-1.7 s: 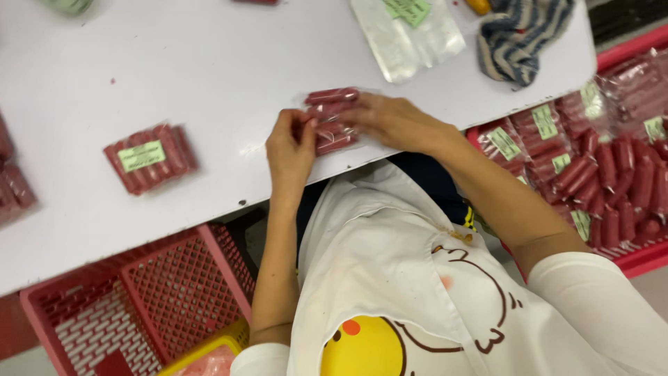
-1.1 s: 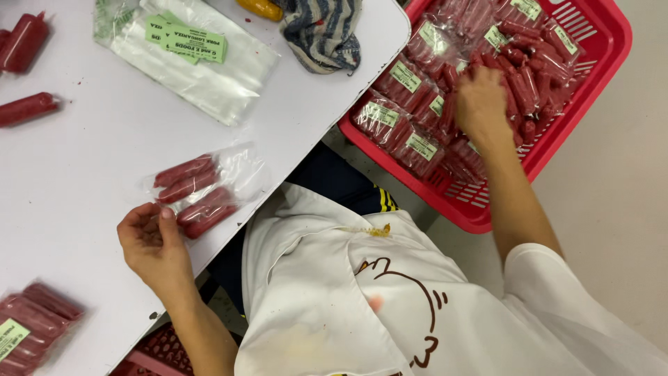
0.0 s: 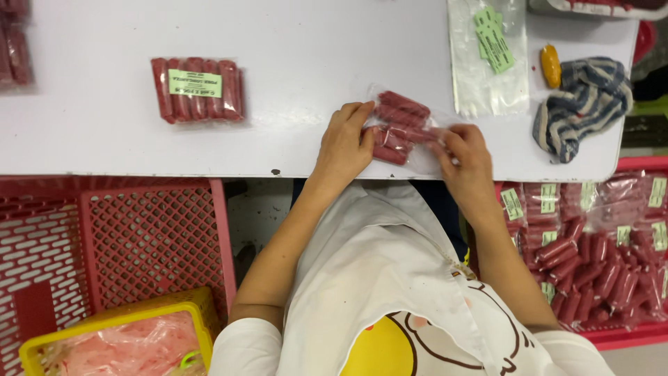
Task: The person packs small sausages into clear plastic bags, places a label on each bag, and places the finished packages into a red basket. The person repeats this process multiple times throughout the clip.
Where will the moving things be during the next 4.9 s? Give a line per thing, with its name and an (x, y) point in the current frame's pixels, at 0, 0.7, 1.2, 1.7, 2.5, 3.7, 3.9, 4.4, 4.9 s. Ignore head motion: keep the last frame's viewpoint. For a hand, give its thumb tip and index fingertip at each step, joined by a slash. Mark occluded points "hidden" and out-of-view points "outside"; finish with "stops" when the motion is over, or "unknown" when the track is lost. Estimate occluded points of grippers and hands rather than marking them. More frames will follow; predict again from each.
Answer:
clear plastic bag of sausages: (402, 129) (379, 116) (374, 112) (379, 93) (388, 102) (391, 130) (410, 149) (358, 132) (352, 114)
green paper label: hidden hidden hidden (495, 36) (414, 184) (407, 157) (406, 152) hidden hidden
left hand: (372, 131)/(373, 106) (406, 153)/(413, 140) (403, 140)/(408, 129) (410, 107)/(413, 107) (408, 153)/(406, 150) (447, 128)/(447, 126) (428, 95)/(427, 97) (347, 155)/(346, 151) (352, 111)/(339, 90)
right hand: (432, 143)/(435, 130) (397, 134)/(404, 113) (415, 145)/(414, 116) (500, 56)/(508, 51) (425, 184)/(424, 182) (424, 187)/(414, 179) (445, 152)/(460, 135) (377, 154)/(378, 142) (367, 125)/(359, 108)

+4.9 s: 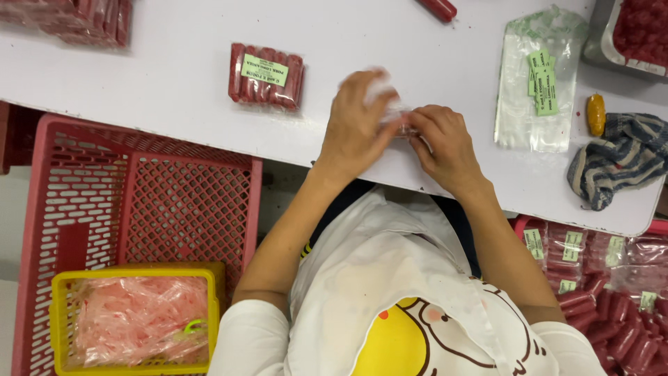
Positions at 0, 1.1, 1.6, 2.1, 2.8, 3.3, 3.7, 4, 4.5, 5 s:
clear plastic bag of sausages: (397, 123) (263, 65) (271, 71) stops
clear plastic bag: hidden hidden (549, 116) (550, 176) (591, 131) (517, 134) (512, 132) (517, 136) stops
bunch of red sausages: hidden hidden hidden hidden hidden (574, 285) (567, 273) (573, 275) (583, 278) (657, 336)
left hand: (400, 117)/(394, 96) (314, 65)/(306, 41) (544, 147)/(544, 146) (547, 161)/(540, 155) (566, 140)/(563, 144) (503, 164)/(510, 166) stops
right hand: (409, 135)/(407, 117) (448, 134)/(447, 124) (557, 220)/(559, 212) (560, 198)/(565, 187) (575, 302)/(611, 319) (597, 309)/(606, 309) (566, 274)/(575, 274) (630, 293)/(630, 285) (563, 291)/(572, 274) outside

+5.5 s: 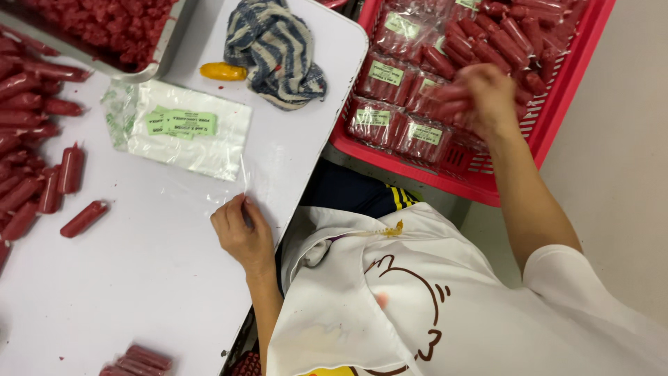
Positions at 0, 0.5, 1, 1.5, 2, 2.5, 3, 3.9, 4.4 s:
bunch of red sausages: (449, 100) (407, 129) (468, 129) (445, 143) (427, 73) stops
right hand: (463, 74)/(458, 73) (386, 130)/(389, 112) (448, 126)/(443, 111) (434, 122)/(437, 123) (431, 58)/(434, 58) (414, 157)/(404, 141) (411, 155)/(402, 144) (508, 51)/(505, 32) (451, 40)/(450, 36)

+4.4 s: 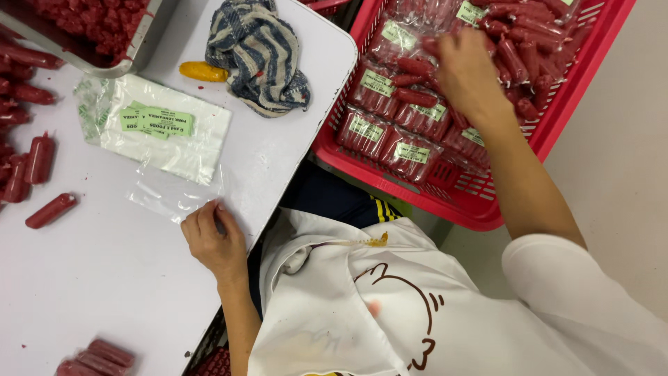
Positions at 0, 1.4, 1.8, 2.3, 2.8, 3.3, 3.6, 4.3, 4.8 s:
clear plastic bag: (175, 192) (105, 274) (109, 238) (101, 245) (135, 255) (136, 275) (157, 262) (174, 254) (193, 235)
bunch of red sausages: (414, 82) (323, 130) (194, 226) (210, 199) (206, 209) (158, 244) (167, 247) (184, 243) (189, 237)
left hand: (210, 207)/(214, 202) (109, 298)/(101, 307) (146, 242)/(146, 238) (142, 246)/(137, 244) (162, 231)/(166, 220) (177, 242)/(168, 240) (190, 231)/(178, 225) (157, 270)/(150, 262) (170, 258)/(156, 262)
right hand: (439, 59)/(439, 54) (322, 162)/(305, 106) (179, 230)/(170, 209) (191, 194)/(185, 185) (208, 221)/(190, 202) (178, 252)/(162, 239) (197, 253)/(171, 248) (202, 264)/(187, 252) (260, 193)/(250, 190)

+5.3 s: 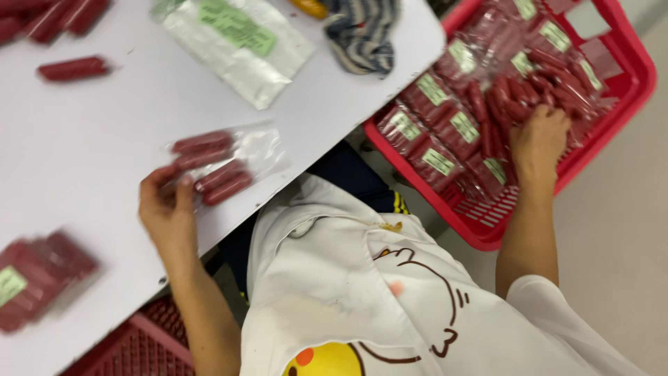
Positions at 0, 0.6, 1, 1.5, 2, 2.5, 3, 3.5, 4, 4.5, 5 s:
clear plastic bag: (224, 163) (212, 163) (200, 171) (184, 178) (179, 175) (174, 180) (161, 185) (174, 179) (165, 184) (198, 191) (223, 183)
bunch of red sausages: (212, 166) (208, 166) (198, 172) (171, 175) (173, 173) (171, 178) (152, 180) (165, 176) (156, 181) (192, 191) (210, 185)
single red sausage: (543, 102) (234, 153) (196, 176) hidden hidden hidden hidden hidden hidden hidden hidden
green paper label: hidden hidden hidden hidden hidden hidden (236, 33) (258, 30) (275, 213) (219, 183) (218, 185)
left hand: (185, 180)/(173, 170) (199, 183)/(167, 167) (193, 181)/(166, 168) (231, 201)/(173, 187) (217, 170)/(191, 163) (202, 228)/(199, 216) (208, 199)/(210, 196) (228, 206)/(221, 208) (212, 220)/(212, 221) (185, 220)/(175, 209) (211, 181)/(200, 177)
right hand: (525, 127)/(544, 114) (247, 159)/(230, 145) (219, 170)/(199, 166) (259, 187)/(273, 166) (233, 174)/(224, 169) (188, 195)/(151, 175) (253, 40)/(255, 19) (264, 43)/(271, 24) (279, 214)/(279, 212) (225, 189)/(231, 193) (286, 221)/(259, 203)

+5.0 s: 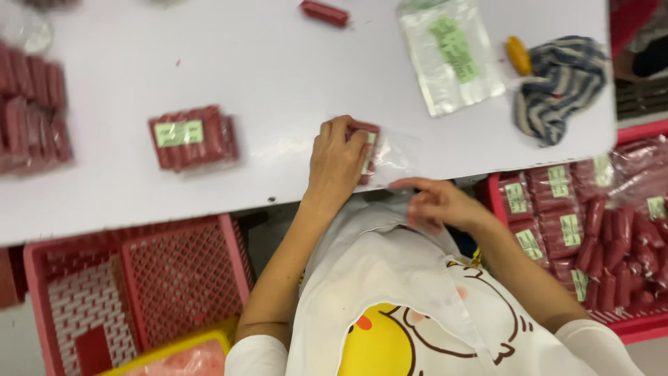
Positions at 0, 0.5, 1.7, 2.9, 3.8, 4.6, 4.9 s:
clear plastic bag: (371, 154) (370, 166) (347, 139) (205, 112) (157, 135) (157, 135) hidden
bunch of red sausages: (360, 149) (367, 175) hidden (205, 112) (157, 135) (157, 135) hidden
green paper label: (367, 153) (389, 174) hidden (173, 118) (188, 126) hidden hidden
clear plastic bag: hidden hidden hidden (418, 84) (458, 57) (514, 158) (512, 73)
left hand: (366, 147)/(362, 138) (378, 127)/(383, 131) (371, 156)/(366, 120) (142, 121)/(127, 108) (456, 108)/(461, 106) (494, 173)/(490, 173) (418, 98)/(430, 104)
right hand: (409, 211)/(392, 185) (416, 162)/(424, 142) (370, 136)/(362, 124) (218, 133)/(216, 113) (465, 69)/(464, 63) (507, 161)/(501, 152) (628, 235)/(621, 221)

